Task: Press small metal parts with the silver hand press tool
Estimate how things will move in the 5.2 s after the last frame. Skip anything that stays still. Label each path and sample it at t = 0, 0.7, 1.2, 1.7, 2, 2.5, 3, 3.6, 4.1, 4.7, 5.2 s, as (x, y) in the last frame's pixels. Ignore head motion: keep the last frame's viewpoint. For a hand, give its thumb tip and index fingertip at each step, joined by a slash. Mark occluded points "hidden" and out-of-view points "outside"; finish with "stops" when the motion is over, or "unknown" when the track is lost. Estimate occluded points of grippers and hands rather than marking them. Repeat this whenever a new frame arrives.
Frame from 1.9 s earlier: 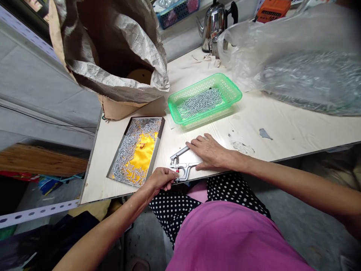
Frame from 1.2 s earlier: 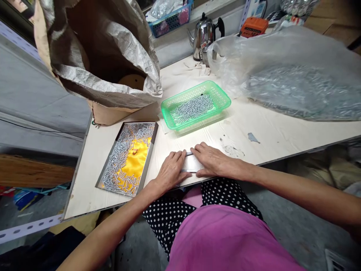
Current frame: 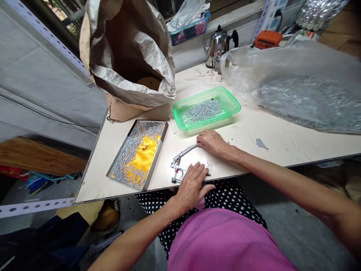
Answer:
silver hand press tool: (184, 164) (179, 167) (181, 159) (183, 163) (184, 164) (184, 164) (184, 164) (184, 165) (184, 166) (189, 165) (193, 159)
left hand: (215, 188)/(212, 171) (150, 149)/(154, 148) (148, 138)/(148, 142) (167, 158)/(166, 162) (168, 172)/(169, 173) (180, 170)/(173, 177) (181, 174)/(173, 180) (181, 177)/(174, 181) (180, 176)/(174, 181) (193, 173)/(195, 155) (195, 162)/(192, 161)
right hand: (198, 143)/(199, 144) (169, 139)/(170, 143) (188, 162)/(189, 163) (193, 171)/(195, 173) (193, 170)/(194, 172) (193, 170)/(195, 172) (193, 171)/(194, 172) (194, 175)/(187, 151) (195, 173)/(192, 152) (197, 176)/(195, 158) (198, 160)/(199, 161)

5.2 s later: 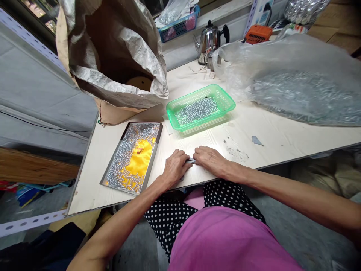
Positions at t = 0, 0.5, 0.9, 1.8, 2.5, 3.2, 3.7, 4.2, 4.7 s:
silver hand press tool: (190, 162) (179, 167) (176, 169) (174, 172) (177, 170) (172, 176) (172, 176) (172, 176) (177, 169)
left hand: (192, 164)/(189, 163) (200, 183)/(199, 169) (205, 191)/(202, 175) (157, 158)/(161, 155) (147, 145)/(147, 148) (161, 160)/(158, 161) (157, 176)/(154, 176) (145, 179)/(145, 178) (168, 176)/(167, 179)
right hand: (195, 162)/(197, 162) (196, 158)/(197, 155) (186, 153)/(187, 154) (188, 111)/(184, 103) (192, 177)/(188, 175) (160, 162)/(159, 158) (150, 171)/(152, 175) (135, 159)/(132, 156) (189, 178)/(191, 176)

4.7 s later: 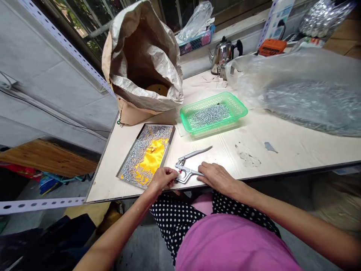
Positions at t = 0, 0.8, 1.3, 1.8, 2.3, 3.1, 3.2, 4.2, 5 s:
left hand: (179, 173)/(178, 176) (182, 179)/(178, 180) (182, 182)/(179, 184) (180, 182)/(178, 184) (182, 181)/(179, 183) (183, 176)/(181, 171) (187, 176)/(186, 165) (195, 172)/(193, 171) (178, 176)/(175, 181)
right hand: (200, 177)/(202, 175) (197, 176)/(199, 176) (199, 178)/(193, 153) (197, 175)/(192, 155) (196, 175)/(196, 158) (197, 174)/(189, 158) (196, 174)/(189, 158) (194, 171)/(198, 169) (197, 177)/(199, 165)

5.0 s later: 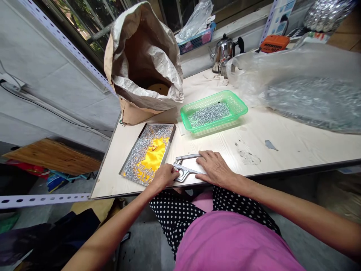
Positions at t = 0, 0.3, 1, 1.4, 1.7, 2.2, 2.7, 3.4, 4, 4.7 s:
left hand: (178, 174)/(175, 178) (175, 175)/(172, 181) (163, 101)/(162, 96) (159, 142)/(160, 144) (163, 140)/(163, 144) (158, 143)/(162, 144) (155, 153)/(159, 154) (189, 170)/(183, 177) (190, 172)/(183, 179) (189, 173)/(185, 179)
right hand: (197, 174)/(198, 163) (200, 165)/(201, 168) (203, 167)/(204, 170) (202, 166)/(204, 170) (202, 166)/(204, 171) (202, 167)/(204, 170) (195, 167)/(196, 168) (204, 163)/(204, 166) stops

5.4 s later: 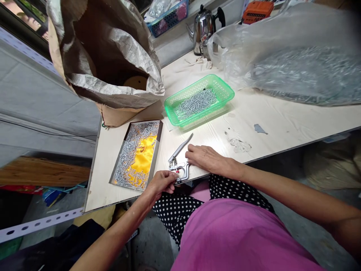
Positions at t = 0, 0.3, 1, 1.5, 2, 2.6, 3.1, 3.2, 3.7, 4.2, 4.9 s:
silver hand press tool: (182, 161) (182, 161) (182, 161) (183, 163) (190, 158) (193, 159) (181, 163) (181, 163) (177, 166) stops
left hand: (183, 174)/(176, 180) (183, 174)/(176, 180) (183, 173)/(177, 178) (179, 174)/(175, 181) (191, 165)/(189, 147) (195, 161)/(192, 157) (211, 182)/(207, 166) (211, 183)/(206, 165) (180, 194)/(185, 190) (134, 160)/(138, 160) (149, 146)/(152, 150)
right hand: (189, 159)/(189, 159) (181, 145)/(181, 147) (194, 167)/(179, 146) (192, 162)/(180, 149) (200, 165)/(193, 145) (198, 157)/(199, 156) (194, 142)/(196, 142) (190, 140)/(192, 141) (163, 174)/(165, 174) (159, 185)/(155, 182) (159, 172)/(153, 172)

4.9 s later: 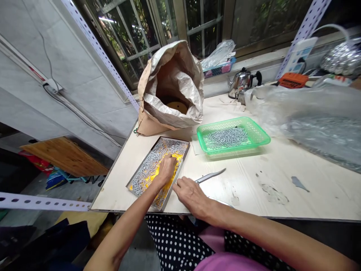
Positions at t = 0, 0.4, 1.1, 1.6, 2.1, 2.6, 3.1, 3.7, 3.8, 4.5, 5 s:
silver hand press tool: (201, 187) (201, 187) (201, 187) (201, 187) (204, 192) (204, 192) (204, 193) (203, 192) (203, 192) (213, 191) (213, 188)
left hand: (175, 161)/(176, 166) (177, 161)/(177, 164) (172, 178)/(171, 180) (162, 170)/(160, 169) (192, 197)/(191, 199) (196, 201)/(193, 204) (201, 205)/(193, 206) (203, 205)/(194, 207) (202, 204)/(193, 207) (215, 199)/(217, 179) (215, 190)/(212, 186)
right hand: (182, 191)/(176, 189) (189, 160)/(186, 155) (168, 173)/(168, 175) (169, 163)/(167, 161) (222, 205)/(218, 201) (221, 202)/(220, 202) (222, 204)/(222, 202) (219, 203)/(215, 179) (219, 202)/(216, 182) (220, 203)/(218, 183) (219, 188)/(220, 188)

